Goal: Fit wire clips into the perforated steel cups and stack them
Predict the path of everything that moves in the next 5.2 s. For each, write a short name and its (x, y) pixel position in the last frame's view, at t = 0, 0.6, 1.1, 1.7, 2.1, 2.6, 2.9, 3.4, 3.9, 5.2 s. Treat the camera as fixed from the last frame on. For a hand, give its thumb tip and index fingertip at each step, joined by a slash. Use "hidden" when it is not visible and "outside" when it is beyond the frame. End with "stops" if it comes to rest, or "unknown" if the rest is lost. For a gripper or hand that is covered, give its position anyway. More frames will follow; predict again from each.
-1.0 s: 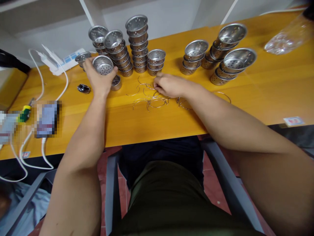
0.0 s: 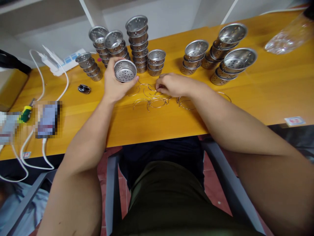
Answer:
perforated steel cup: (125, 71) (132, 76) (136, 77) (143, 75) (140, 75) (147, 79) (148, 81) (146, 81) (141, 79) (138, 76)
perforated steel cup: hidden hidden hidden (131, 83) (133, 85) (135, 87) (136, 88) (139, 89) (135, 86) (132, 85)
curved wire clip: hidden (155, 90) (156, 84) (155, 68) (148, 73) (151, 75) (149, 79) (146, 81) (144, 81) (138, 76)
left hand: (139, 81)/(123, 62) (143, 89)/(127, 67) (144, 92)/(132, 67) (145, 95)/(137, 68) (148, 96)/(140, 65) (149, 100)/(145, 73) (150, 100)/(147, 74) (153, 102)/(146, 71) (148, 90)/(143, 75) (146, 91)/(137, 68)
right hand: (160, 89)/(157, 92) (162, 96)/(159, 98) (159, 89)/(156, 87) (148, 67)/(152, 68) (141, 71)/(143, 72) (144, 76)/(150, 76) (144, 77)/(150, 78) (142, 77)/(147, 76) (144, 89)/(149, 83) (142, 90)/(143, 80)

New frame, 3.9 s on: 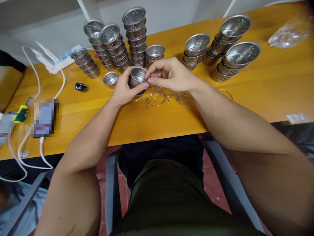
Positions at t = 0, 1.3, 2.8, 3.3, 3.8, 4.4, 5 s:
perforated steel cup: (139, 76) (135, 74) (247, 9) hidden hidden (249, 12) (254, 17)
curved wire clip: (141, 78) (136, 74) hidden hidden hidden hidden hidden
left hand: (146, 88)/(141, 72) (144, 89)/(135, 65) (145, 86)/(138, 67) (145, 87)/(140, 69) (145, 87)/(140, 70) (146, 86)/(140, 71) (147, 92)/(138, 73)
right hand: (142, 86)/(147, 80) (140, 88)/(141, 78) outside unknown

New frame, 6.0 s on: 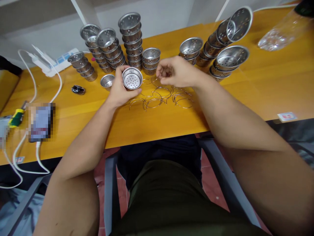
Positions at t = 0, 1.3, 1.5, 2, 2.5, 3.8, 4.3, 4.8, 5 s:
perforated steel cup: (132, 79) (144, 93) (141, 86) (138, 78) (136, 80) (140, 81) stops
curved wire clip: (156, 79) (148, 83) (150, 76) (145, 67) (143, 70) (144, 72) (144, 74) (141, 81) (140, 82)
left hand: (144, 90)/(132, 69) (150, 110)/(146, 86) (148, 104)/(142, 78) (139, 97)/(136, 71) (144, 95)/(138, 71) (144, 98)/(141, 72) (144, 97)/(140, 72) (149, 100)/(142, 71) (150, 99)/(143, 73)
right hand: (149, 85)/(157, 79) (143, 89)/(146, 84) (145, 78)/(152, 76) (147, 80)/(148, 73) (143, 80)/(144, 72) (139, 76)/(142, 73) (140, 78)/(142, 74) (138, 78)/(140, 77) (138, 78)/(140, 78)

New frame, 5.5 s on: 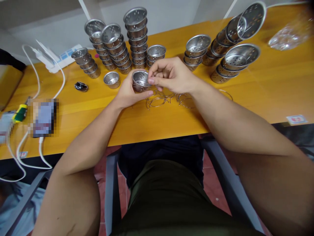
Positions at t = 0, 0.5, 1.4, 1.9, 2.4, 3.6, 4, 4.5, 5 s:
perforated steel cup: (141, 81) (140, 80) (139, 76) (190, 27) (199, 34) stops
perforated steel cup: (112, 80) (112, 80) (112, 80) (112, 80) (112, 80) (138, 77) (137, 76) (140, 75) (139, 75)
curved wire clip: hidden hidden hidden hidden hidden hidden hidden (170, 86) (165, 78)
left hand: (149, 96)/(144, 71) (150, 94)/(142, 70) (150, 88)/(141, 64) (149, 91)/(137, 58) (147, 85)/(134, 57) (145, 93)/(136, 65) (145, 91)/(135, 65) (146, 90)/(137, 62) (145, 90)/(137, 67)
right hand: (148, 86)/(149, 81) (143, 90)/(149, 82) (145, 93)/(140, 80) (177, 51)/(184, 16) (190, 54)/(188, 47) (167, 89)/(165, 91) (166, 85)/(162, 84) (175, 87)/(172, 90) (169, 78)/(165, 79)

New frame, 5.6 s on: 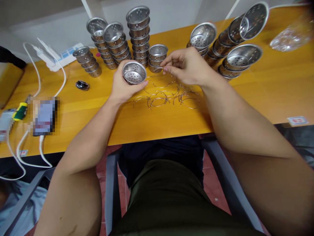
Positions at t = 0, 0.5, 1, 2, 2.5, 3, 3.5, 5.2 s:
perforated steel cup: (134, 73) (141, 76) (142, 74) (148, 79) (143, 80) (143, 81) (140, 75) hidden
curved wire clip: (158, 68) (158, 61) (150, 68) (148, 78) (146, 83) (146, 84) (143, 76) hidden
left hand: (146, 87)/(136, 63) (150, 88)/(141, 66) (151, 89)/(142, 64) (154, 100)/(147, 71) (151, 93)/(146, 74) (151, 96)/(145, 74) (150, 88)/(140, 66) (150, 90)/(145, 70)
right hand: (158, 71)/(156, 70) (154, 63)/(157, 62) (152, 71)/(149, 69) (141, 76)/(147, 74) (149, 89)/(152, 84) (146, 87)/(151, 84) (143, 80)/(147, 71) unknown

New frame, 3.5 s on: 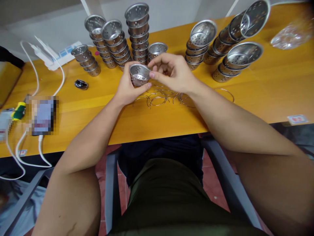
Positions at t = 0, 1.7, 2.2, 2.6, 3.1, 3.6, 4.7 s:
perforated steel cup: (139, 74) hidden hidden (206, 72) stops
short stack of steel cups: (158, 50) (158, 50) (158, 50) (156, 55) (142, 62) (141, 70) (143, 71)
perforated steel cup: (155, 67) (155, 67) (155, 67) (154, 68) (140, 75) (137, 81) (139, 83)
left hand: (150, 87)/(139, 65) (149, 89)/(144, 69) (148, 89)/(146, 71) (149, 89)/(146, 72) (148, 86)/(134, 57) (148, 87)/(142, 70) (152, 90)/(142, 69)

